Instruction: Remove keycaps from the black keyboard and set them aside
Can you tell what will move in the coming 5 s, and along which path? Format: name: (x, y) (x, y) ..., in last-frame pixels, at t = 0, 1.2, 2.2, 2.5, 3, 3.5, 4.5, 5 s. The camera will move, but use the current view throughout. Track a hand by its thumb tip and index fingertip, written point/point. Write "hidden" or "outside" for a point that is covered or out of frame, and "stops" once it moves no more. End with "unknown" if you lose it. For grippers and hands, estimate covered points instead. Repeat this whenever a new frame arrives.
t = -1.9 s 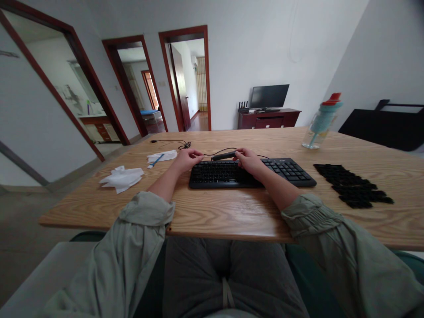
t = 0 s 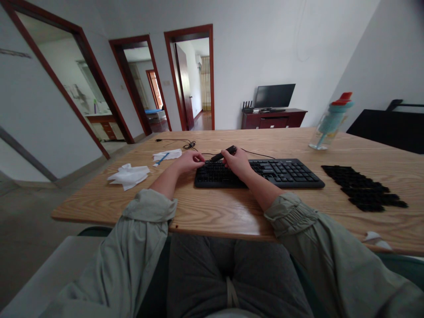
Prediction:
left hand: (206, 165)/(204, 163) (206, 165)/(203, 164) (206, 165)/(203, 163) (206, 165)/(204, 163) (207, 165)/(205, 164) (206, 167)/(206, 168) (208, 168)/(205, 167) (217, 162)/(213, 152)
right hand: (222, 151)/(225, 155) (216, 152)/(222, 156) (218, 152)/(222, 155) (218, 152)/(222, 154) (221, 153)/(224, 155) (217, 157)/(221, 157) (223, 163)/(224, 158) (220, 154)/(218, 150)

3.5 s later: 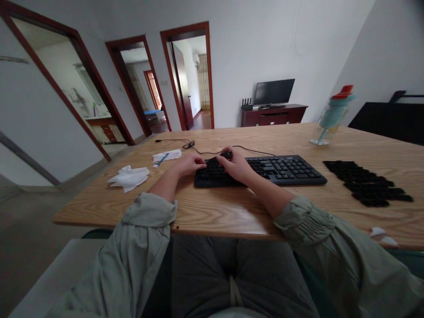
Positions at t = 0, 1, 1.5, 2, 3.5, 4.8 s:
black keycap puller: (221, 156) (223, 159) (220, 150) (215, 147) (194, 142) (177, 135)
left hand: (206, 166)/(205, 167) (208, 168)/(204, 167) (216, 161)/(213, 151) (208, 157)/(208, 155) (202, 138)/(202, 150) (185, 126)/(188, 139)
right hand: (216, 157)/(220, 156) (223, 162)/(223, 156) (219, 154)/(217, 149) (210, 162)/(209, 162) (208, 167)/(205, 165) (207, 167)/(199, 151)

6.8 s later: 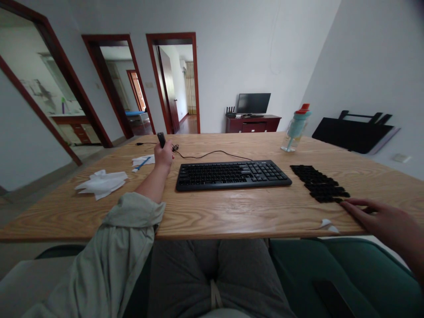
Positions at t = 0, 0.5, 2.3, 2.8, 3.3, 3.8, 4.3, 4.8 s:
black keycap puller: (162, 140) (153, 138) (182, 146) (212, 160) (214, 157) (213, 166) stops
left hand: (172, 140)/(170, 147) (160, 133)/(159, 138) (187, 149)/(187, 152) (217, 165)/(218, 163) (202, 165)/(199, 161) (200, 171)/(198, 169) (198, 169)/(199, 164) (194, 167)/(198, 165)

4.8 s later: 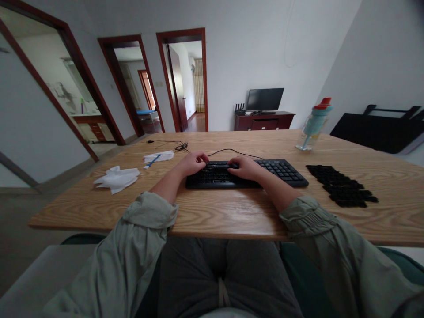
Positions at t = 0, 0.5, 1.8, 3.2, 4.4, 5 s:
black keycap puller: (222, 164) (222, 165) (222, 164) (222, 164) (211, 161) (209, 161)
left hand: (204, 164)/(207, 163) (207, 169)/(208, 167) (208, 167)/(208, 165) (208, 168)/(209, 166) (185, 164)/(187, 161) (184, 163)/(188, 161)
right hand: (229, 170)/(227, 166) (229, 170)/(228, 167) (229, 170)/(228, 166) (229, 170)/(227, 166) (212, 160)/(214, 164) (210, 159)/(213, 165)

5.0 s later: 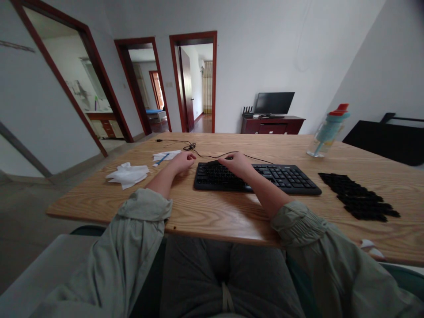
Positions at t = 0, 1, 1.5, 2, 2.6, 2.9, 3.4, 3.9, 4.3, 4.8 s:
black keycap puller: (218, 163) (215, 162) (216, 164) (217, 163) (217, 164) (217, 164) (217, 162) (217, 157) (200, 146) (211, 149)
left hand: (193, 163)/(196, 161) (198, 168)/(199, 169) (199, 166)/(199, 167) (199, 167)/(199, 169) (200, 169)/(201, 170) (200, 169)/(201, 170) (202, 170)/(199, 164) (213, 166)/(211, 161) (206, 157)/(203, 156) (206, 157)/(205, 156)
right hand: (219, 160)/(222, 167) (215, 160)/(215, 162) (217, 161)/(217, 163) (218, 160)/(218, 162) (218, 162)/(218, 164) (218, 163)/(218, 163) (220, 164)/(219, 161) (218, 159)/(216, 153) (216, 161)/(215, 152) (205, 165)/(204, 166)

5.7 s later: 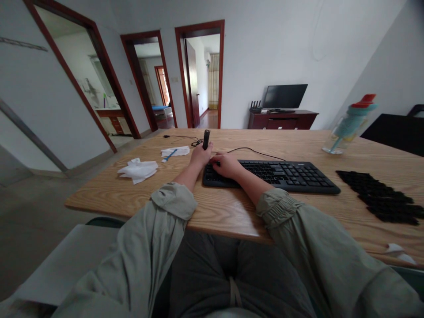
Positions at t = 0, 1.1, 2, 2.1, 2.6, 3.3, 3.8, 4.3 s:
black keycap puller: (206, 140) (197, 132) (186, 130) (187, 129) (189, 131) (192, 132) (203, 134) (223, 156)
black keycap: hidden (211, 158) (219, 163) (231, 163) (304, 187) outside (419, 223) outside
left hand: (211, 142)/(210, 151) (204, 127)/(205, 141) (196, 129)/(195, 141) (197, 129)/(196, 140) unknown
right hand: (215, 165)/(209, 164) (212, 162)/(206, 155) (217, 165)/(213, 162) (224, 164)/(219, 161) unknown

